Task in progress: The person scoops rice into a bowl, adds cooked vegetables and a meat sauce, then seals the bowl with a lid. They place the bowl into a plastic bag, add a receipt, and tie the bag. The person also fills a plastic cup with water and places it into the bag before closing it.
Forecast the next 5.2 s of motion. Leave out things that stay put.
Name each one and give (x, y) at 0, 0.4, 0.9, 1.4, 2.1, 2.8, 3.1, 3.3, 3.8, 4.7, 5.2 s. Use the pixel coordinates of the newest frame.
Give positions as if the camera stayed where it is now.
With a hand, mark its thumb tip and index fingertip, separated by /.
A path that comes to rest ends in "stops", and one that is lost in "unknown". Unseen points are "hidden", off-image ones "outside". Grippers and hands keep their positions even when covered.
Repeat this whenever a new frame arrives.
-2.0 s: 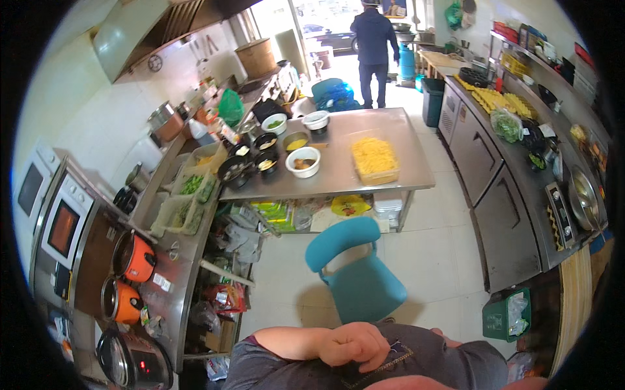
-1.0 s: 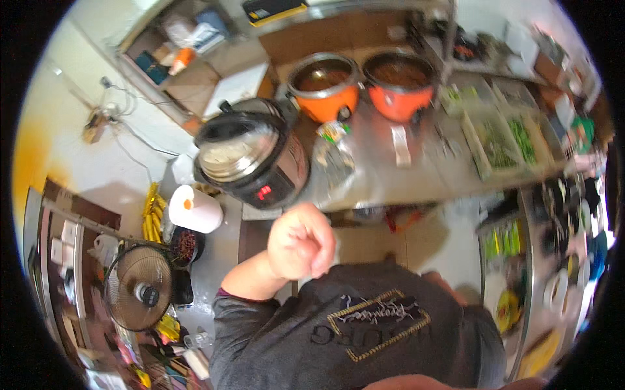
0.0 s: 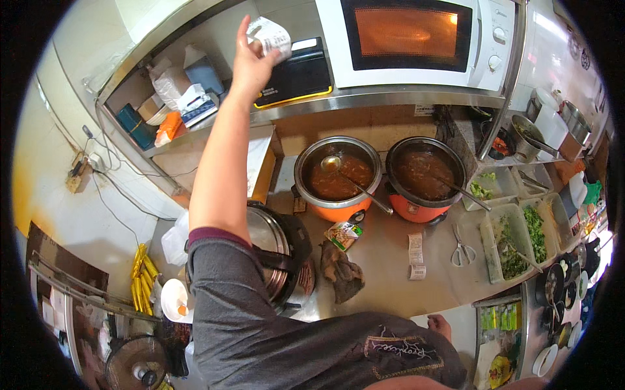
long paper receipt: (270, 38) (392, 169) (408, 234) (434, 246) (431, 249) (437, 269) stops
pressure cooker lid: (268, 253) (268, 253) (268, 253) (268, 253) (268, 253) (268, 253) (268, 253) (268, 253) (243, 272) (223, 206) (198, 229)
white plastic bowl: (177, 300) (177, 300) (177, 300) (177, 300) (177, 300) (177, 300) (177, 300) (177, 300) (177, 300) (173, 300) (168, 273)
rice paddle: (182, 309) (182, 309) (182, 309) (182, 309) (182, 309) (182, 309) (182, 309) (182, 309) (182, 309) (182, 309) (221, 279)
left hand: (277, 52)/(247, 19) (392, 197)/(339, 130) (397, 180)/(362, 143) (433, 193)/(415, 160) (418, 187)/(429, 180) (362, 290)/(358, 281) (277, 341)/(274, 334) (211, 339)/(199, 335) (197, 322)/(192, 315) (182, 319)/(181, 312) (187, 302)/(189, 291)
right hand: (429, 321)/(430, 319) (420, 227)/(436, 205) (424, 267)/(434, 252) (438, 282)/(438, 265) (435, 287)/(433, 268) (435, 288)/(437, 273) (416, 299)/(418, 285) (368, 322)/(364, 309) (251, 276)/(247, 248) (227, 187)/(226, 172) (189, 275)/(181, 259)

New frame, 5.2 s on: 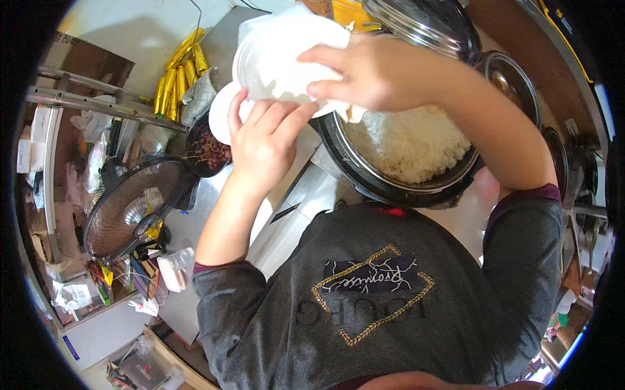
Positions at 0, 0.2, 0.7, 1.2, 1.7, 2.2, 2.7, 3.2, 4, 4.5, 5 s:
white plastic bowl: (288, 64) (294, 67) (245, 148) (249, 161) (263, 123) (352, 76) (329, 88) (313, 102) (447, 260) (489, 273) (504, 237)
rice paddle: (348, 109) (380, 42) (409, 68) (370, 101) (404, 132) (388, 31) (359, 40) (401, 56) (439, 130) stops
left hand: (289, 125)/(309, 109) (280, 116)/(297, 107) (251, 172)/(250, 161) (253, 183)/(246, 161) (232, 160)/(235, 126) (304, 76)/(335, 65) (281, 101)/(314, 74) (265, 116)/(292, 93) (368, 267)/(391, 215) (454, 267)/(454, 242) (480, 225)/(477, 210)
right hand: (332, 85)/(321, 51) (395, 69)/(375, 35) (434, 95)/(431, 81) (387, 113)/(382, 98) (434, 143)/(415, 131) (427, 95)/(408, 50) (395, 108)/(370, 62) (442, 95)/(431, 58) (460, 261)/(459, 255) (482, 294)/(480, 291) (496, 306)/(500, 299)

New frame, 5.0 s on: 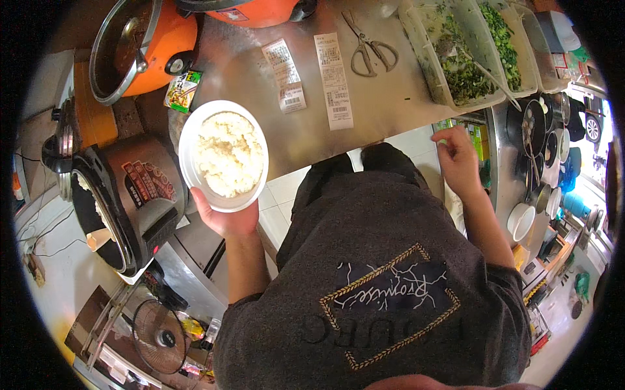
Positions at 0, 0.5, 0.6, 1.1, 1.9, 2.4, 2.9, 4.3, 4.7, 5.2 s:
white plastic bowl: (224, 155) (269, 187) (294, 187) (319, 138) (424, 50) (438, 58) (447, 49) (398, 68) stops
metal slotted spoon: (480, 70) (472, 63) (468, 60) (449, 26) (475, 91) (502, 54) (489, 39) (468, 62) stops
left hand: (190, 190)/(206, 154) (254, 224)/(255, 189) (281, 225)/(277, 189) (300, 174)/(293, 141) (399, 61)/(398, 45) (418, 60)/(411, 50) (416, 51)/(422, 39) (374, 84)/(366, 71) (372, 85)/(364, 75) (370, 81)/(367, 72)
right hand: (439, 151)/(434, 137) (498, 92)/(492, 73) (494, 92)/(486, 72) (469, 56)/(457, 39) (490, 102)/(473, 95) (521, 81)/(505, 61) (516, 90)/(511, 69) outside outside outside

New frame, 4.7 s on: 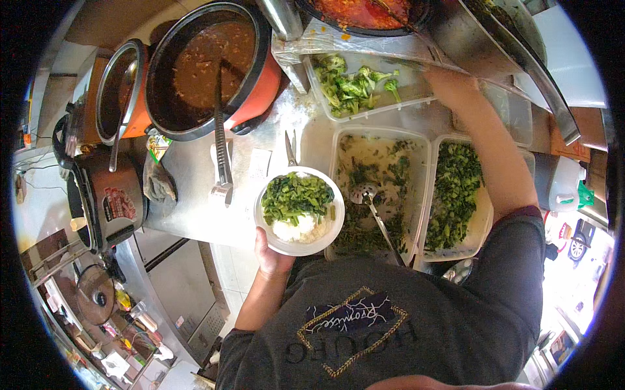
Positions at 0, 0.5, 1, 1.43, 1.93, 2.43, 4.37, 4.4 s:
white plastic bowl: (300, 211) (302, 207) (305, 204) (304, 171) (321, 142) (309, 222) hidden hidden
metal tongs: (415, 68) (379, 79) (358, 81) (371, 86) (369, 148) (392, 94) (386, 98) (386, 98)
long metal ladle: (123, 122) (123, 122) (123, 122) (123, 122) (123, 122) hidden (141, 87) (140, 90)
left hand: (255, 228)/(276, 202) (257, 223)/(279, 201) (258, 223)/(280, 196) (258, 191)/(284, 167) (269, 157)/(307, 135) (261, 240)/(293, 212) unknown
right hand: (429, 79)/(427, 72) (405, 87)/(400, 75) (380, 82)/(374, 54) (393, 98)/(388, 82) (423, 164)/(405, 124) (421, 104)/(420, 76) (138, 87)/(135, 77) (138, 90)/(135, 79)

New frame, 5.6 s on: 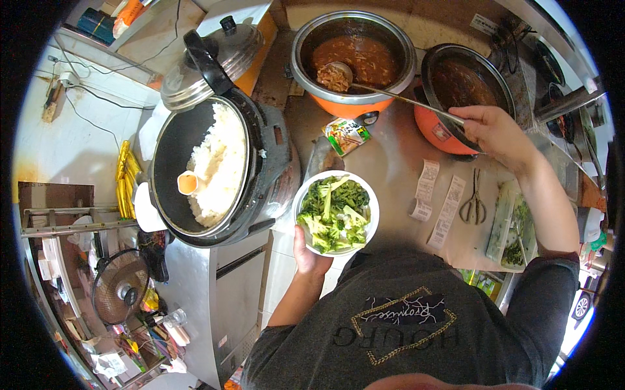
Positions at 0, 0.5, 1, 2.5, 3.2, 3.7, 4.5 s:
white plastic bowl: (336, 213) (336, 185) (332, 106) (328, 93) (359, 165) (369, 235) (364, 220)
long metal ladle: (386, 93) (393, 79) (399, 68) (397, 76) (376, 84) (349, 75) hidden
left hand: (294, 224)/(317, 205) (292, 201)/(317, 180) (305, 126)/(319, 109) (297, 116)/(315, 97) (326, 203)/(324, 165) (340, 257)/(347, 236) (319, 235)/(332, 222)
right hand: (467, 126)/(453, 114) (466, 116)/(452, 103) (481, 118)/(468, 103) (500, 154)/(487, 135) (462, 129)/(457, 93) unknown

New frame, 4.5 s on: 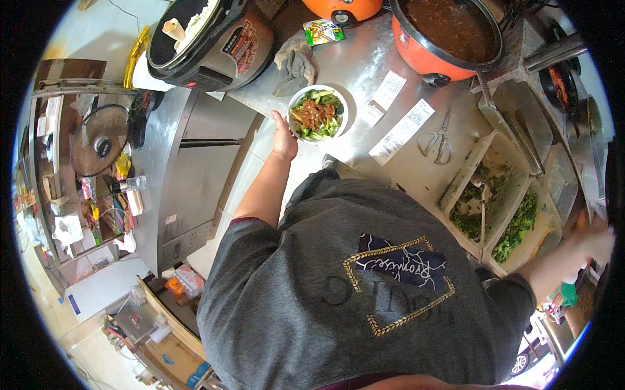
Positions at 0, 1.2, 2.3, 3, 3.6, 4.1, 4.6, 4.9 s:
long paper receipt: (401, 132) (401, 132) (265, 87) (244, 121) (177, 185) (159, 221) (159, 218) hidden
white plastic bowl: (318, 113) (326, 110) (319, 99) (300, 117) (193, 160) (165, 201) (160, 201) (148, 187)
clear plastic bowl lid: (586, 239) (329, 109) (321, 98) (299, 115) (193, 160) (165, 201) (161, 200) (148, 187)
left hand: (271, 112)/(292, 112) (315, 115)/(316, 92) (272, 96)/(281, 97) (256, 124)/(267, 124) (184, 171)/(191, 163) (158, 210)/(161, 208) (159, 212)/(162, 225) (156, 181)/(156, 189)
right hand: (586, 179)/(593, 178) (316, 117)/(320, 99) (298, 141)/(303, 120) (319, 114)/(322, 100) (251, 120)/(253, 115) (252, 137)/(256, 135) (258, 140)/(261, 144) (302, 96)/(307, 87)

